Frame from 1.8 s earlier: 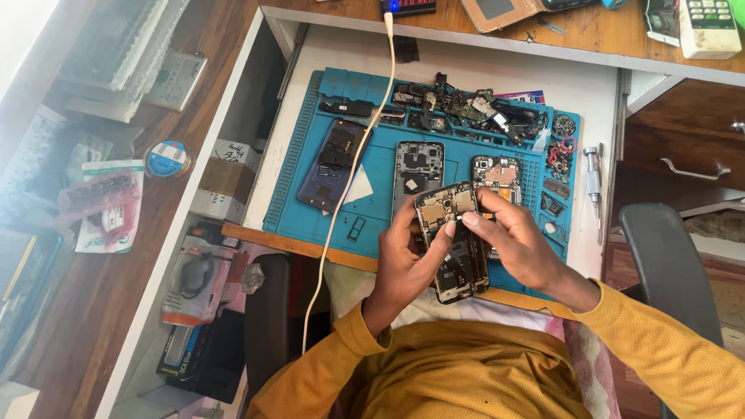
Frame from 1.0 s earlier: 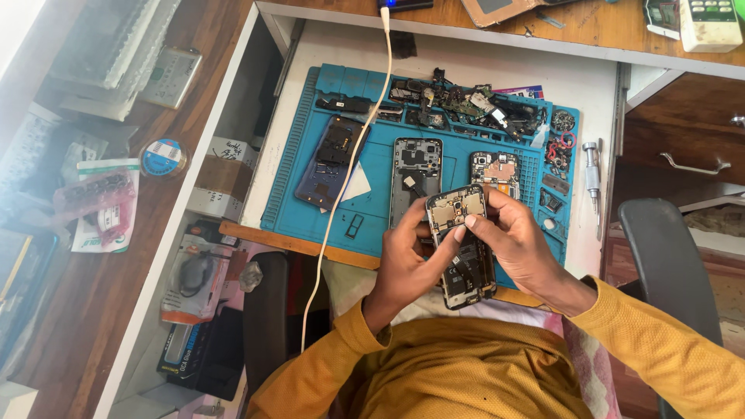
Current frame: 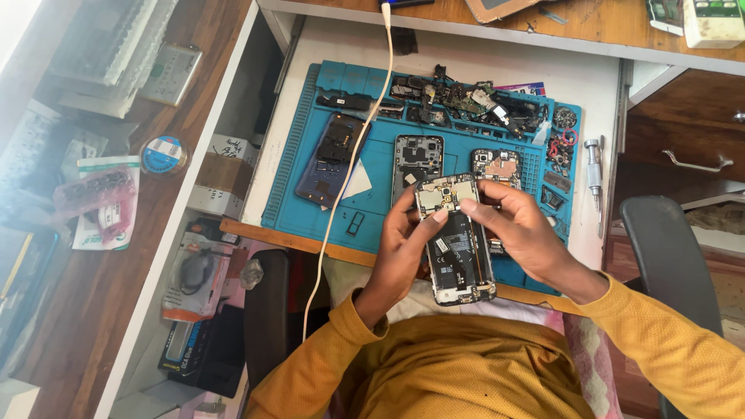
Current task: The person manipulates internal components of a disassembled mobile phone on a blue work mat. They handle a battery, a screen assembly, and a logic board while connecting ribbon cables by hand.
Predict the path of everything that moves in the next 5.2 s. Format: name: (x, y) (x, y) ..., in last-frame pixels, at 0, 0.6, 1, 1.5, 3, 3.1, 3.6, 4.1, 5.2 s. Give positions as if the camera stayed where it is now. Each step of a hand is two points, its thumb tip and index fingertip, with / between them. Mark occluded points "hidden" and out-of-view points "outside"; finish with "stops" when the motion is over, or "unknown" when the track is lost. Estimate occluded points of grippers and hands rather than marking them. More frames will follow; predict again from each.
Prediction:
opened phone with exposed battery and logic board: (456, 239) (457, 235) (453, 238) (448, 240) (432, 197) (428, 198) (425, 212) (430, 222) (431, 229)
left hand: (441, 213)/(441, 183) (428, 208)/(437, 183) (437, 211)/(434, 183) (448, 218)/(440, 183) (422, 192)/(416, 158) (419, 194)/(389, 144) (395, 181)/(388, 172) (397, 186)/(388, 174) (402, 194)/(396, 184)
right hand: (470, 206)/(452, 199) (476, 206)/(456, 193) (468, 213)/(451, 195) (461, 219)/(446, 201) (463, 218)/(441, 219) (462, 222)/(438, 221) (451, 234)/(456, 252) (451, 250)/(469, 253) (450, 251)/(466, 261)

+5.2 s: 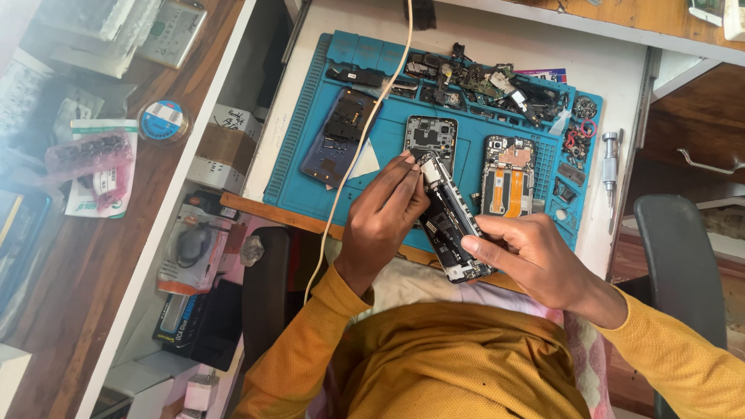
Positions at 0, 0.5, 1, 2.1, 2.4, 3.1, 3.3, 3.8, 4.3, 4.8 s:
opened phone with exposed battery and logic board: (451, 218) (452, 218) (442, 206) (451, 246) (450, 247) (444, 244) (446, 244) (447, 245) (445, 244) (444, 239)
left hand: (422, 178)/(417, 167) (423, 179)/(416, 167) (419, 162)/(436, 149) (471, 216)/(477, 174) (466, 214)/(473, 173) (458, 212)/(465, 176) (458, 210)/(463, 174) (457, 212)/(460, 174) (459, 210)/(458, 171) (454, 194)/(450, 174)
right hand: (468, 242)/(483, 254) (469, 239)/(500, 256) (477, 226)/(450, 230) (482, 222)/(486, 197) (478, 219)/(479, 196) (472, 208)/(475, 197) (468, 205)/(473, 192) (467, 207)/(474, 191) (470, 209)/(473, 187) (467, 206)/(471, 180)

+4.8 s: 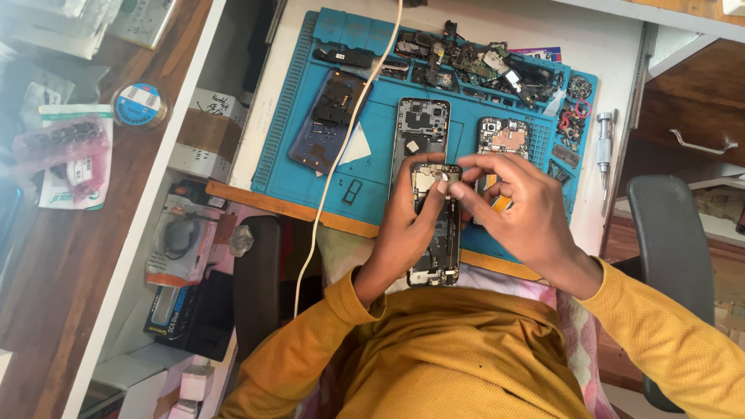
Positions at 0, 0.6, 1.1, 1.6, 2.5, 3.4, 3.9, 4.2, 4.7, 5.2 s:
left hand: (444, 180)/(441, 158) (451, 189)/(447, 165) (452, 188)/(446, 166) (451, 189)/(445, 167) (448, 189)/(447, 171) (446, 189)/(445, 166) (454, 190)/(450, 155) (458, 197)/(453, 157) (459, 202)/(464, 172) (463, 208)/(463, 178)
right hand: (458, 192)/(462, 165) (458, 186)/(466, 174) (462, 185)/(472, 177) (465, 181)/(469, 182) (419, 121)/(418, 111) (437, 154)/(436, 140) (453, 180)/(451, 166) (469, 180)/(450, 170) (463, 182)/(456, 176) (467, 187)/(454, 174)

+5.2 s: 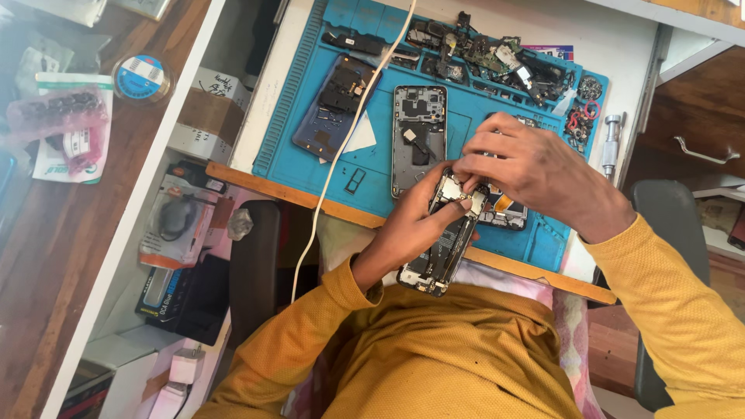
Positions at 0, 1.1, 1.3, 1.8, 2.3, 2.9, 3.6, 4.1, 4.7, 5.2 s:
tiny phone component: hidden hidden hidden hidden hidden (461, 177) (461, 169) (461, 161) (462, 131) (361, 57)
right hand: (474, 182)/(462, 168) (468, 187)/(457, 171) (466, 189)/(459, 167) (480, 179)/(468, 171) (455, 190)/(449, 161) (466, 165)/(457, 162) (465, 171)/(456, 168) (495, 170)/(484, 163) (475, 132)/(465, 123) (375, 65)/(364, 58)

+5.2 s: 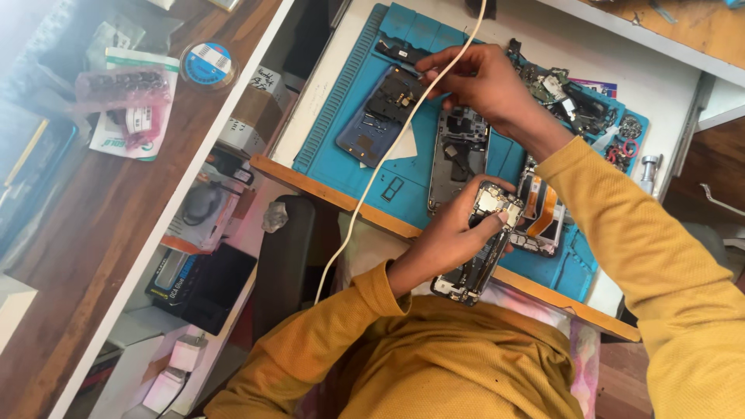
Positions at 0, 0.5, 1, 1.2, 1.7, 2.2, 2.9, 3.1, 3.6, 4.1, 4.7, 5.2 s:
left hand: (506, 217)/(511, 192) (504, 204)/(514, 186) (491, 186)/(523, 177) (499, 192)/(523, 176) (496, 190)/(520, 174) (483, 178)/(519, 173) (490, 187)/(517, 169) (487, 186)/(514, 168) (492, 192)/(515, 167) (490, 195)/(515, 169) (492, 200)/(515, 170) (485, 213)/(501, 167)
right hand: (432, 76)/(421, 68) (508, 126)/(497, 121) (522, 204)/(505, 192) (518, 207)/(500, 195) (526, 200)/(502, 190) (526, 202)/(498, 184) (525, 205)/(498, 179) (507, 222)/(498, 180) (508, 221)/(496, 180) stops

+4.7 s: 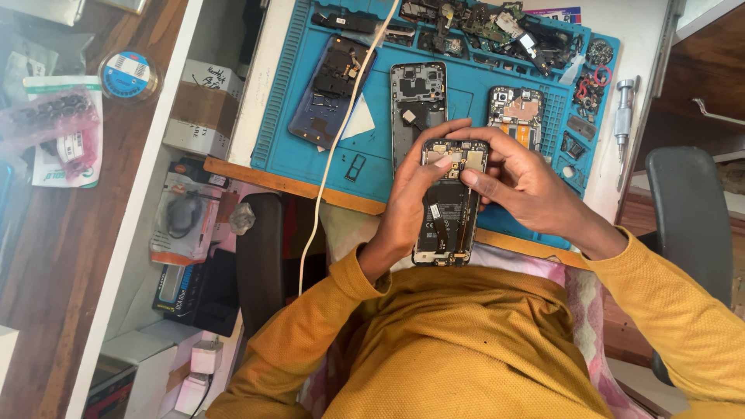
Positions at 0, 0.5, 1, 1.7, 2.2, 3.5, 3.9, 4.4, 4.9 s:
opened phone with exposed battery and logic board: (449, 204) (449, 206) (450, 206) (450, 203) (454, 208) (460, 166) (456, 175) stops
left hand: (445, 162)/(466, 124) (447, 176)/(456, 123) (451, 178)/(466, 128) (448, 187)/(465, 126) (450, 182)/(469, 130) (448, 144)/(439, 120) (451, 157)/(444, 148) (445, 159)/(445, 149) (453, 159)/(426, 105)
right hand: (466, 177)/(451, 141) (467, 177)/(450, 140) (463, 180)/(457, 145) (469, 178)/(452, 140) (470, 188)/(459, 148) (469, 196)/(491, 139) (465, 201)/(485, 150) stops

